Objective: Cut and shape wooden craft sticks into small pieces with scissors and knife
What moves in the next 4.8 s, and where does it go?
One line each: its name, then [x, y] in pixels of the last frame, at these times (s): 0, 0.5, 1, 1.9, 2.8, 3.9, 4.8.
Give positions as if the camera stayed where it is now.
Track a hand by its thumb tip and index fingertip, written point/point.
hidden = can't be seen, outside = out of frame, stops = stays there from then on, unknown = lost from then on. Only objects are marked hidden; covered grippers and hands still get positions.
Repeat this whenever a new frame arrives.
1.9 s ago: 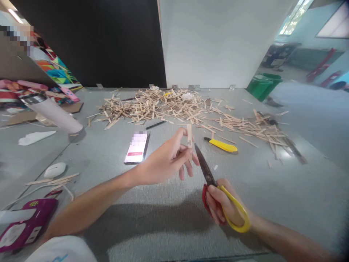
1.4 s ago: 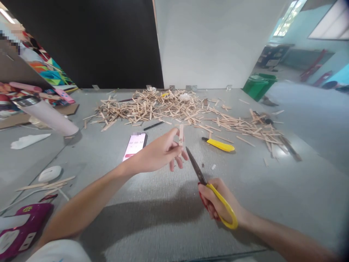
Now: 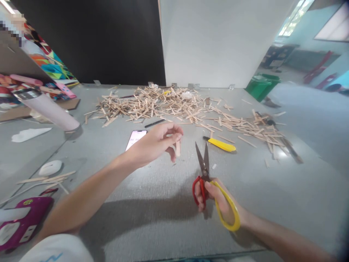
notched wooden craft stick: [178, 145] [192, 145] [204, 162] [205, 162] [204, 162] [208, 160] [205, 159]
left hand: [185, 136]/[182, 137] [193, 152]/[191, 150] [202, 165]/[201, 167] [201, 166]/[206, 167] [202, 167]/[203, 169] [206, 165]/[206, 166] [206, 163]/[205, 166]
right hand: [203, 180]/[200, 201] [204, 189]/[198, 198] [204, 191]/[193, 191] [203, 186]/[195, 189] [200, 180]/[202, 196] [203, 182]/[198, 192] [199, 178]/[206, 198]

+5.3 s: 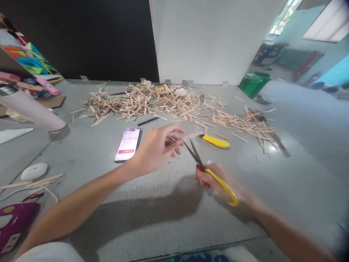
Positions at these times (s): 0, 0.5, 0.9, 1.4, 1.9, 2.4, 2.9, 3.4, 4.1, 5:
scissors with red and yellow handles: [205, 169] [215, 161] [215, 161] [215, 161] [220, 158] [229, 152] [232, 150] [229, 151] stops
notched wooden craft stick: [189, 137] [181, 149] [183, 150] [183, 150] [182, 149] [179, 148] stops
plain wooden craft stick: hidden hidden [200, 124] [189, 167] [194, 180] [194, 180] [194, 180] [194, 180] [194, 180] [181, 176]
smartphone with lit screen: [128, 146] [128, 146] [128, 146] [128, 146] [128, 146] [129, 143] [129, 141] [99, 147] stops
black pen: [148, 121] [148, 121] [148, 121] [148, 121] [148, 121] [148, 121] [148, 121] [148, 121] [173, 134] [200, 166]
left hand: [185, 140]/[185, 137] [175, 145]/[175, 151] [181, 152]/[184, 148] [180, 170]/[183, 168] [178, 154]/[181, 156] [152, 139]/[138, 122] [144, 138]/[134, 122] [121, 134]/[115, 125] [166, 142]/[166, 144] [186, 196]/[181, 185]
right hand: [195, 173]/[200, 185] [223, 150]/[222, 148] [205, 126]/[204, 129] [198, 164]/[197, 170] [219, 165]/[211, 151] [226, 157]/[219, 146] [223, 158]/[213, 147] [204, 170]/[198, 169] [198, 159]/[191, 144] [180, 171]/[189, 176]

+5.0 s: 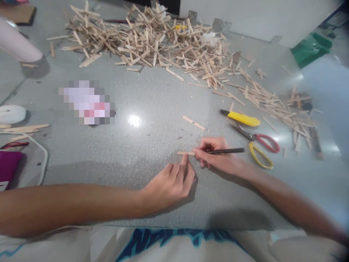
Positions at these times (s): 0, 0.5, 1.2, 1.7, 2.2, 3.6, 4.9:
left hand: [192, 176]/[188, 164] [190, 176]/[186, 166] [185, 174]/[187, 165] [187, 175]/[188, 165] [189, 176]/[188, 165] stops

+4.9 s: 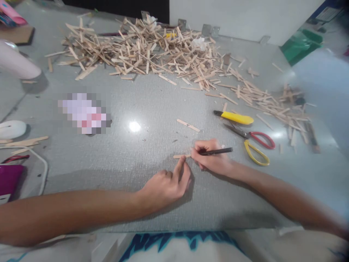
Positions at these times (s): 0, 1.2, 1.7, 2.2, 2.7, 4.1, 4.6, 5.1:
left hand: [188, 177]/[185, 166] [188, 177]/[185, 165] [189, 177]/[185, 166] [188, 177]/[185, 166] [187, 178]/[184, 166] [186, 177]/[186, 166] [187, 177]/[185, 166] [176, 174]/[184, 165]

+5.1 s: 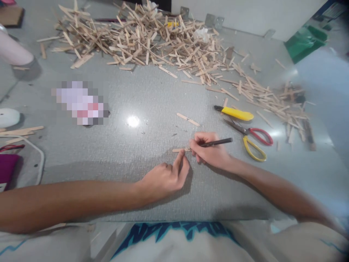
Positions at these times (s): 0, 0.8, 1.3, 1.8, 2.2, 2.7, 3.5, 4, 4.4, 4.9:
black pen: [212, 143] [209, 144] [209, 144] [210, 144] [209, 145] [209, 145] [211, 145] [196, 115] [175, 96] [175, 96]
yellow utility knife: [235, 113] [235, 113] [235, 113] [235, 113] [235, 113] [235, 113] [235, 113] [235, 113] [235, 111] [228, 108]
left hand: [175, 168]/[183, 160] [181, 169]/[184, 160] [187, 170]/[182, 158] stops
right hand: [187, 141]/[197, 153] [184, 141]/[196, 152] [186, 142]/[198, 153] [184, 143]/[196, 153] [183, 143]/[196, 154] [184, 143]/[196, 154] [184, 143]/[195, 152] [215, 121]/[207, 103] [234, 110]/[227, 111] [222, 115]/[219, 116]

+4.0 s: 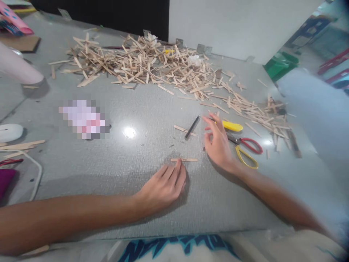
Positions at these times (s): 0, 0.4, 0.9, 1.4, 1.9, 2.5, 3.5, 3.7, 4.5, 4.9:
plain wooden craft stick: [184, 160] [185, 159] [185, 158] [185, 158] [184, 158] [188, 161] [177, 154] [181, 155] stops
black pen: [192, 127] [172, 111] stops
yellow utility knife: [228, 125] [227, 123] [219, 121] [226, 121] [229, 131] [236, 145] [235, 155] [229, 157] [218, 159] [218, 159]
left hand: [183, 180]/[183, 167] [183, 179]/[184, 166] [183, 180]/[184, 166] [183, 179]/[184, 165] [184, 179]/[184, 164] [185, 181]/[192, 165] [178, 176]/[180, 165] [180, 179]/[184, 164] [185, 181]/[191, 161] [185, 182]/[191, 161]
right hand: [209, 133]/[201, 117] [226, 122]/[220, 123] [214, 127]/[212, 128] [221, 128]/[218, 118] [219, 130]/[227, 121] [211, 146]/[213, 148] [201, 153]/[202, 157] [198, 154]/[196, 159] [190, 154]/[190, 157] [191, 154]/[190, 156]

